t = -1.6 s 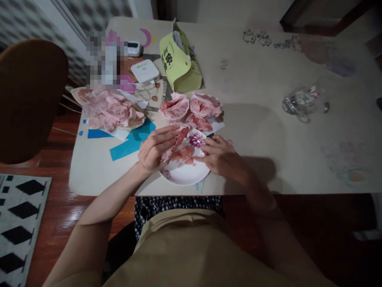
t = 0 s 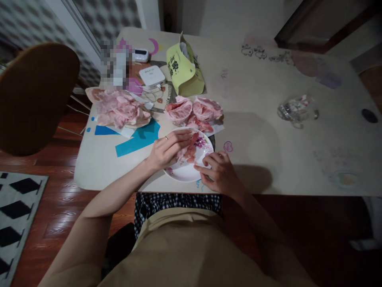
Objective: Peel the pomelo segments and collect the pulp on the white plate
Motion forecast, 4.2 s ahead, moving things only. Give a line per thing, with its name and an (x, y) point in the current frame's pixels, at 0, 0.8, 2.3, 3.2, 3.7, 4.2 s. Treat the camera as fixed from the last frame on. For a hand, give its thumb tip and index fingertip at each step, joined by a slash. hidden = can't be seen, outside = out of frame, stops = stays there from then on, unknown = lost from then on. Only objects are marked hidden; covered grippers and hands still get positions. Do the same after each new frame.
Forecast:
pink pomelo segment: (187, 147) (187, 146) (182, 137) (180, 140) (182, 144) (183, 143)
left hand: (187, 152)/(193, 144) (186, 152)/(194, 144) (182, 143)/(175, 132) (187, 143)/(183, 129) (187, 150)/(191, 138) (190, 149)/(189, 132)
right hand: (202, 169)/(195, 167) (203, 164)/(197, 165) (193, 141)/(192, 132) (198, 143)/(190, 136) (202, 148)/(196, 144) (196, 151)/(190, 150)

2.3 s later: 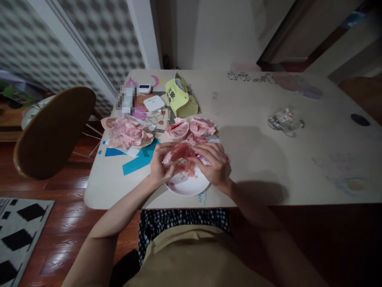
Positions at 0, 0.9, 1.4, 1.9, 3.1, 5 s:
pink pomelo segment: (181, 153) (179, 156) (181, 159) (182, 158) (185, 160) (187, 161)
left hand: (181, 159)/(174, 149) (186, 158)/(181, 147) (186, 164)/(187, 154) (188, 163)/(186, 148) (184, 167)/(187, 167) (186, 170)/(187, 168)
right hand: (192, 156)/(189, 148) (196, 157)/(188, 151) (200, 162)/(193, 159) (194, 165)/(188, 164) (205, 159)/(193, 159) (190, 184)/(185, 184)

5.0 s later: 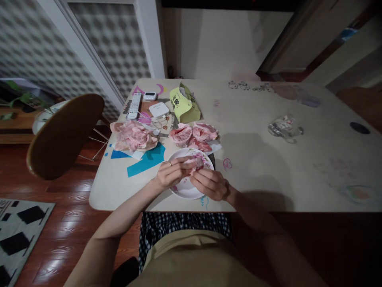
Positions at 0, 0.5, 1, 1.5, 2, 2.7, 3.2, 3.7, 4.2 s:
pink pomelo segment: (190, 164) (185, 158) (187, 161) (182, 155) (188, 158) (188, 154) (186, 157) (186, 157) (190, 159)
left hand: (189, 172)/(190, 171) (189, 164)/(189, 152) (187, 166)/(189, 155) (185, 155)/(184, 147) (192, 168)/(186, 146) (185, 156)/(183, 146) (189, 162)/(187, 150) stops
right hand: (193, 186)/(187, 186) (213, 139)/(209, 140) (203, 146)/(198, 146) (203, 152)/(198, 147) (191, 163)/(193, 146) (195, 160)/(192, 150) (195, 160)/(192, 162) (196, 160)/(194, 163) (207, 145)/(204, 148)

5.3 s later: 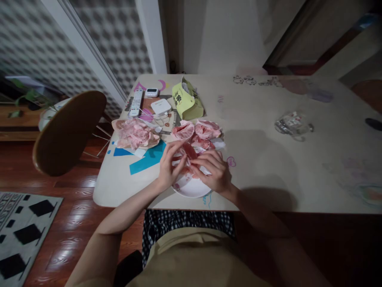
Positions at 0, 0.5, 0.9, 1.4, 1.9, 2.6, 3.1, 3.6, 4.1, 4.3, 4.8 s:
left hand: (186, 157)/(184, 142) (185, 157)/(182, 143) (183, 157)/(175, 140) (187, 160)/(174, 136) (188, 160)/(174, 136) (186, 158)/(179, 151) (186, 164)/(179, 163) (182, 159)/(171, 157) (180, 156)/(170, 154) (181, 158)/(174, 156) (188, 167)/(181, 163)
right hand: (193, 164)/(190, 164) (194, 163)/(193, 165) (191, 164)/(193, 147) (192, 163)/(196, 145) (192, 161)/(194, 144) (198, 158)/(195, 160) (198, 159)/(196, 161) (204, 156)/(204, 158) (216, 144)/(210, 144) (208, 148)/(205, 147) (199, 160)/(196, 161)

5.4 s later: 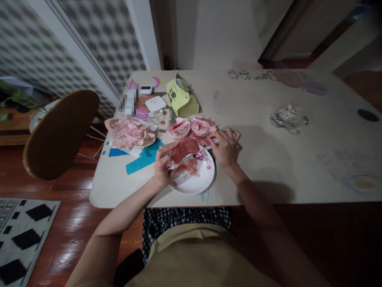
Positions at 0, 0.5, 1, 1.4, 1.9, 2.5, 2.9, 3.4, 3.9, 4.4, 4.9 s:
pink pomelo segment: (184, 149) (182, 148) (182, 149) (182, 152) (180, 152) (182, 158) (184, 162) stops
left hand: (182, 163)/(175, 160) (179, 160)/(172, 158) (179, 158)/(170, 154) (184, 162)/(172, 148) (184, 161)/(171, 141) (186, 165)/(175, 157) (188, 170)/(182, 173) (189, 168)/(188, 151) (189, 167)/(188, 152) (191, 168)/(190, 155) (187, 172)/(184, 161)
right hand: (210, 137)/(209, 141) (207, 139)/(203, 141) (193, 160)/(191, 144) (196, 161)/(191, 151) (191, 163)/(188, 153) (187, 164)/(190, 147) (188, 166)/(188, 150) (191, 161)/(192, 145) (192, 161)/(187, 147) (192, 160)/(190, 145) (190, 164)/(187, 149)

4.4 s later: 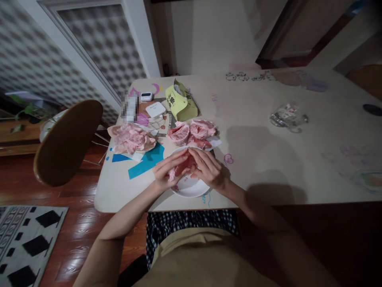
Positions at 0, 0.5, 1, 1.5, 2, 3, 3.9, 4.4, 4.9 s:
pink pomelo segment: (183, 164) (183, 165) (185, 166) (186, 162) (187, 163) (183, 158) (183, 156) (180, 160) (180, 161)
left hand: (190, 171)/(188, 158) (186, 175)/(182, 165) (189, 178)/(185, 170) (188, 167)/(190, 157) (186, 168)/(190, 158) (187, 164)/(184, 149) (188, 164)/(185, 147) (187, 168)/(181, 153) (189, 167)/(179, 155)
right hand: (191, 163)/(188, 149) (189, 167)/(185, 153) (193, 168)/(187, 158) (197, 164)/(188, 158) (195, 166)/(187, 160) (196, 161)/(192, 148) (193, 162)/(190, 147) (189, 166)/(181, 157) (190, 164)/(183, 156)

